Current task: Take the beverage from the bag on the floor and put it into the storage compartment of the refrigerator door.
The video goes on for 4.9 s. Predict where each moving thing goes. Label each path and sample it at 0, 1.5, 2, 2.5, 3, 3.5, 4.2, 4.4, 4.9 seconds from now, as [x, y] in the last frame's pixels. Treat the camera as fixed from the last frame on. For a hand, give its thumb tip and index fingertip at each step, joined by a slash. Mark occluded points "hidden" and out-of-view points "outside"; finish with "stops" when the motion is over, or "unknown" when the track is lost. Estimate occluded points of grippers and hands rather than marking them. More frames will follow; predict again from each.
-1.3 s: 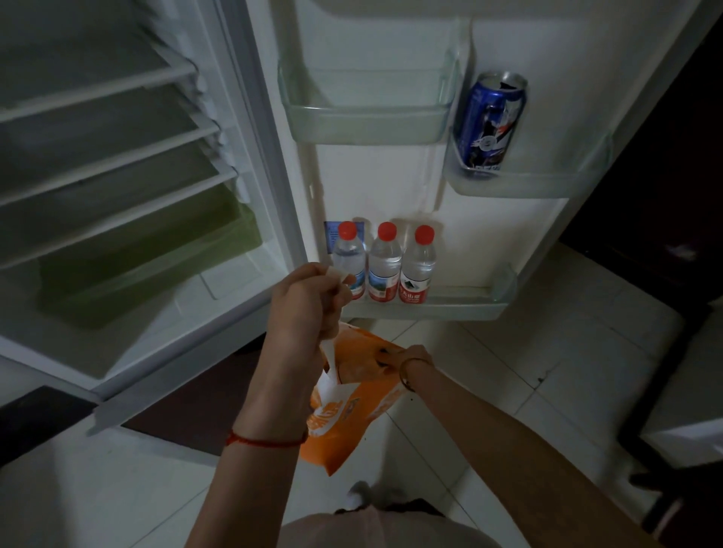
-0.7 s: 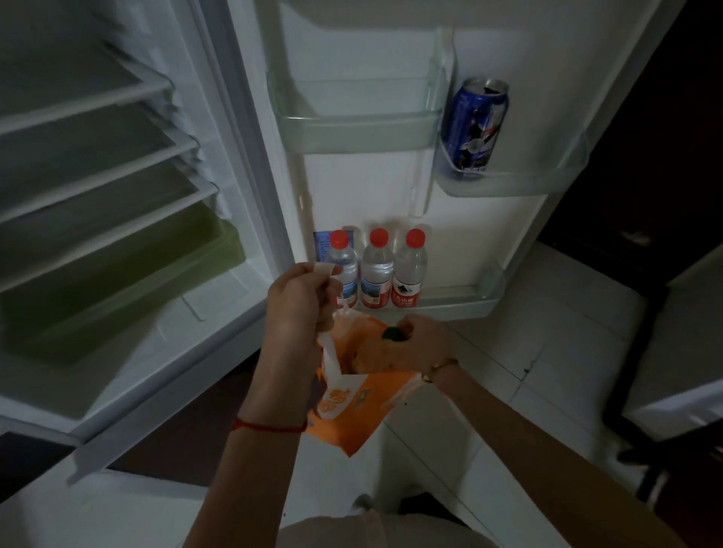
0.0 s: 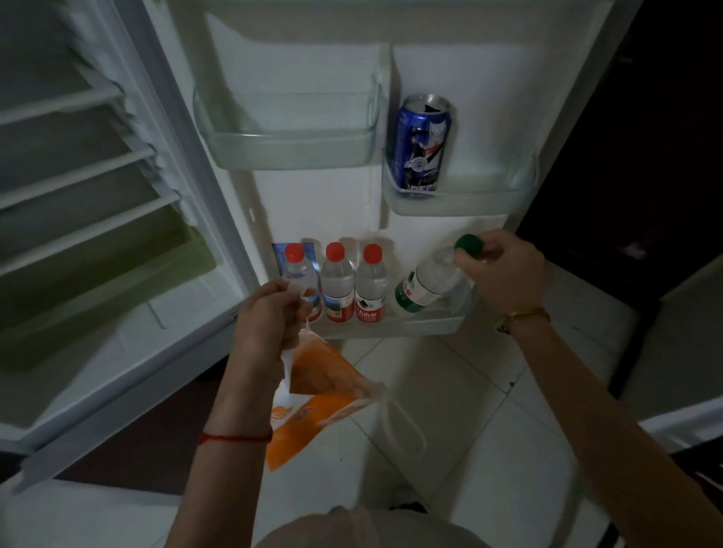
orange and white tote bag: [316, 395] [430, 379] [444, 389] [451, 380] [445, 387] [428, 379] [432, 376] [424, 375] [339, 409]
green-capped clear bottle: [433, 278] [407, 284] stops
white-capped clear bottle: hidden hidden hidden [397, 375] [441, 334] [466, 268] [442, 282] stops
left hand: [294, 298]/[313, 292] [370, 292]/[386, 294] [385, 296]/[393, 287] [362, 296]/[381, 294] [387, 295]/[399, 293] [385, 294]/[397, 296] [366, 306]/[374, 307] [367, 307]/[370, 314] [279, 396]/[285, 391]
right hand: [455, 249]/[467, 246] [407, 381]/[409, 384] [404, 375]/[404, 370] [415, 363]/[409, 356] [454, 320]/[456, 304] [483, 244]/[489, 230] [448, 260]/[450, 247] [443, 260]/[451, 235] [347, 350]/[350, 351]

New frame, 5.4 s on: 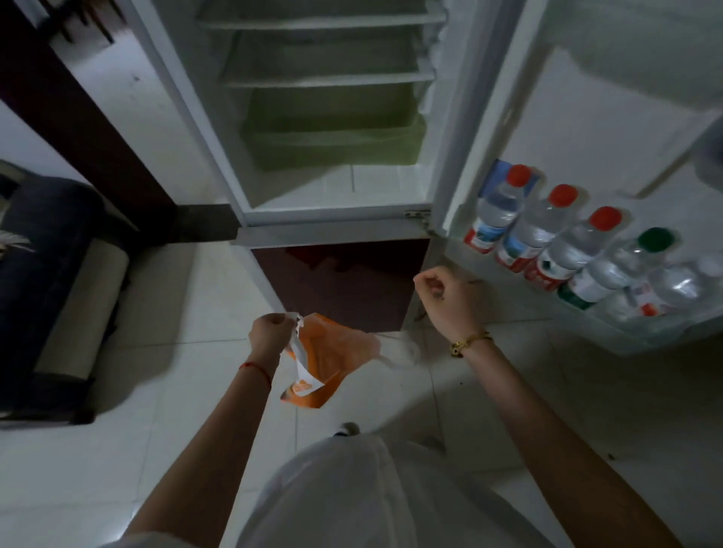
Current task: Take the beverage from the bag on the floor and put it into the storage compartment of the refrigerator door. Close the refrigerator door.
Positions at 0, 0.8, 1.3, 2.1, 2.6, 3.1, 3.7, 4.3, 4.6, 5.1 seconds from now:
orange and white tote bag: [325, 357] [246, 390] stops
upper refrigerator door: [638, 102] [638, 102] [638, 102] [638, 102] [638, 102] [638, 102] [672, 34] [706, 69] [719, 92] [656, 146]
left hand: [291, 323]/[292, 324] [271, 255]/[278, 246] [370, 223]/[384, 204] outside outside outside outside outside outside outside
right hand: [416, 278]/[415, 283] [378, 265]/[377, 260] [492, 264]/[493, 258] outside outside outside outside outside outside outside

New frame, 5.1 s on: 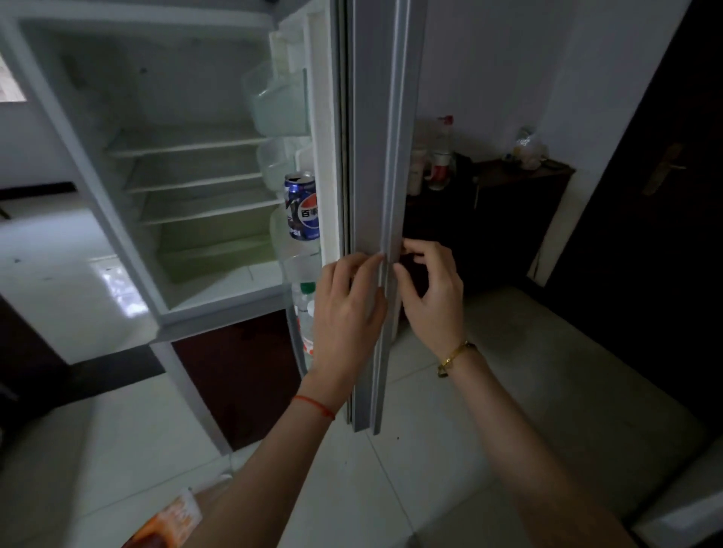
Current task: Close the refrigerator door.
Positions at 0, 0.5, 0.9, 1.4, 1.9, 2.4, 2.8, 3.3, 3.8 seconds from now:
upper refrigerator door: [350, 192] [225, 194] [195, 169] [172, 141] [168, 124] [164, 120] [163, 119] [160, 118] [148, 119]
left hand: [376, 291]/[377, 256] [220, 302]/[192, 267] [121, 276]/[85, 245] [68, 246]/[42, 215] [67, 219]/[29, 186] [91, 210]/[56, 174] [99, 214]/[65, 178] [94, 218]/[64, 177] [78, 214]/[51, 175]
right hand: [398, 265]/[405, 246] [230, 273]/[221, 246] [145, 261]/[133, 224] [110, 223]/[93, 190] [99, 205]/[84, 173] [102, 191]/[91, 159] [106, 191]/[92, 159] [109, 192]/[90, 159] [98, 190]/[94, 155]

